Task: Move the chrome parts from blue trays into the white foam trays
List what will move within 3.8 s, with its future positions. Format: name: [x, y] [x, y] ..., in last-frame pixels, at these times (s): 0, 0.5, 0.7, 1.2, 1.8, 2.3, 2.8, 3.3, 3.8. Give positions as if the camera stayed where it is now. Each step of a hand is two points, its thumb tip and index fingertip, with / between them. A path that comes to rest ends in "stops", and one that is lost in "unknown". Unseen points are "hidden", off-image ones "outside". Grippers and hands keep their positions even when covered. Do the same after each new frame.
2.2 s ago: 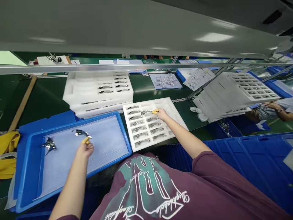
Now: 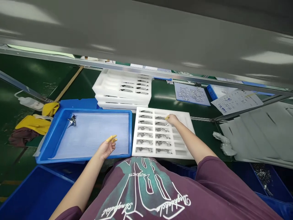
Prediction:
curved chrome part: [72, 120] [72, 120] [72, 121] [105, 122] [155, 110] [160, 110] stops
right hand: [166, 121]/[165, 121] [153, 123]/[153, 122] [130, 136]/[129, 135] [111, 134]/[114, 132] [158, 114]/[158, 113] [166, 112]/[164, 112] [165, 116]/[164, 115] stops

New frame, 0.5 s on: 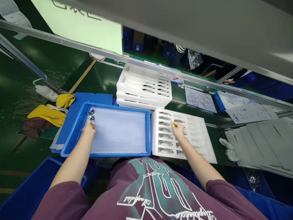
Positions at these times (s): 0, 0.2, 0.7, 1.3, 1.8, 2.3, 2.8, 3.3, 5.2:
blue tray with white liner: [111, 131] [111, 131] [111, 131] [105, 134] [104, 133] [104, 133] [109, 131] [106, 131] outside
curved chrome part: [91, 115] [91, 115] [129, 119] [175, 113] [176, 113] [175, 115] [177, 116] [176, 115] [178, 118]
right hand: [171, 125]/[170, 123] [149, 135]/[148, 134] [135, 132]/[135, 130] [177, 116]/[176, 116] [181, 115]/[179, 114] [180, 119]/[179, 118] [180, 119]/[179, 118] [180, 119]/[180, 118] [124, 165]/[121, 158]

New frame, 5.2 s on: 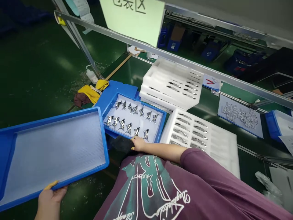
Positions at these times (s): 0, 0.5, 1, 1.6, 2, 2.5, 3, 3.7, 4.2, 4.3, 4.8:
blue tray with white liner: [50, 156] [64, 149] [74, 144] [102, 133] [115, 124] [113, 118] [113, 118] [113, 118] hidden hidden hidden
second blue tray with white liner: [133, 119] [132, 120] [127, 117] [125, 114] [119, 117] [120, 112] stops
curved chrome part: [146, 134] [146, 134] [146, 134] [146, 134] [146, 134] [141, 131] [137, 130] [160, 132] [213, 164] [211, 166] [206, 163]
curved chrome part: [137, 131] [137, 131] [137, 131] [137, 131] [137, 131] [137, 131] [130, 124] [136, 130] [145, 109] [155, 112] [217, 157]
right hand: [132, 149]/[131, 142] [133, 143]/[135, 141] [132, 130]/[133, 128] [121, 138]/[123, 135] [119, 144]/[121, 140] [140, 130]/[141, 132] [136, 131]/[136, 133] [163, 137]/[163, 140] [221, 171]/[220, 170] [219, 172]/[217, 171] [212, 168]/[209, 167]

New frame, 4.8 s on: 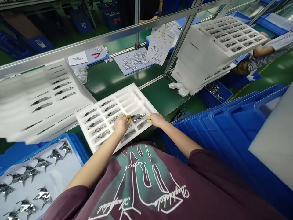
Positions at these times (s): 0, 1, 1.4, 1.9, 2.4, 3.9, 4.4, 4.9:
curved chrome part: [43, 196] [43, 196] [43, 196] [46, 195] [62, 185] [118, 120] [137, 114] [136, 114]
curved chrome part: [27, 208] [27, 208] [27, 208] [27, 208] [27, 208] hidden [107, 121] [131, 107]
left hand: [129, 118]/[130, 118] [135, 125]/[135, 122] [125, 133]/[126, 130] [55, 191]/[51, 189] [56, 187]/[61, 182] unknown
right hand: [148, 122]/[148, 122] [146, 116]/[147, 117] [147, 118]/[149, 118] [112, 133]/[113, 131] [76, 178]/[78, 168] [127, 119]/[128, 119] [142, 112]/[143, 112] [135, 106]/[136, 106]

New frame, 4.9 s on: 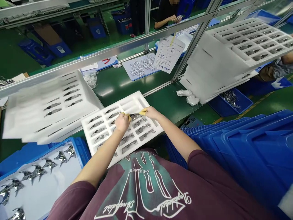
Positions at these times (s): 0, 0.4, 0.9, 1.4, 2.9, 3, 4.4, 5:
curved chrome part: [70, 152] [70, 152] [70, 152] hidden [134, 111] [134, 113] [138, 111] [136, 112]
curved chrome part: [61, 158] [61, 158] [61, 158] [61, 158] [61, 158] [61, 158] [63, 157] [72, 138]

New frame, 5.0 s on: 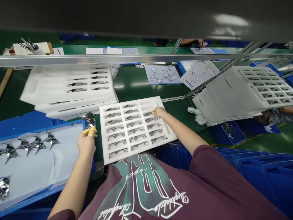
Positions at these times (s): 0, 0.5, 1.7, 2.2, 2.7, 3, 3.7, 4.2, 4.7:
curved chrome part: [89, 120] [138, 111] [147, 108] stops
curved chrome part: [51, 140] [51, 140] [51, 140] [51, 141] [59, 135] [121, 114] [138, 106] [145, 102] [145, 103]
left hand: [94, 128]/[92, 130] [142, 117]/[140, 119] unknown
right hand: [153, 115]/[152, 114] [141, 118]/[140, 118] [154, 109]/[153, 108] [155, 108]/[153, 109] [147, 110]/[146, 109] [126, 124]/[125, 125] [149, 103]/[148, 103] [152, 104]/[150, 105] [150, 104]/[151, 104]

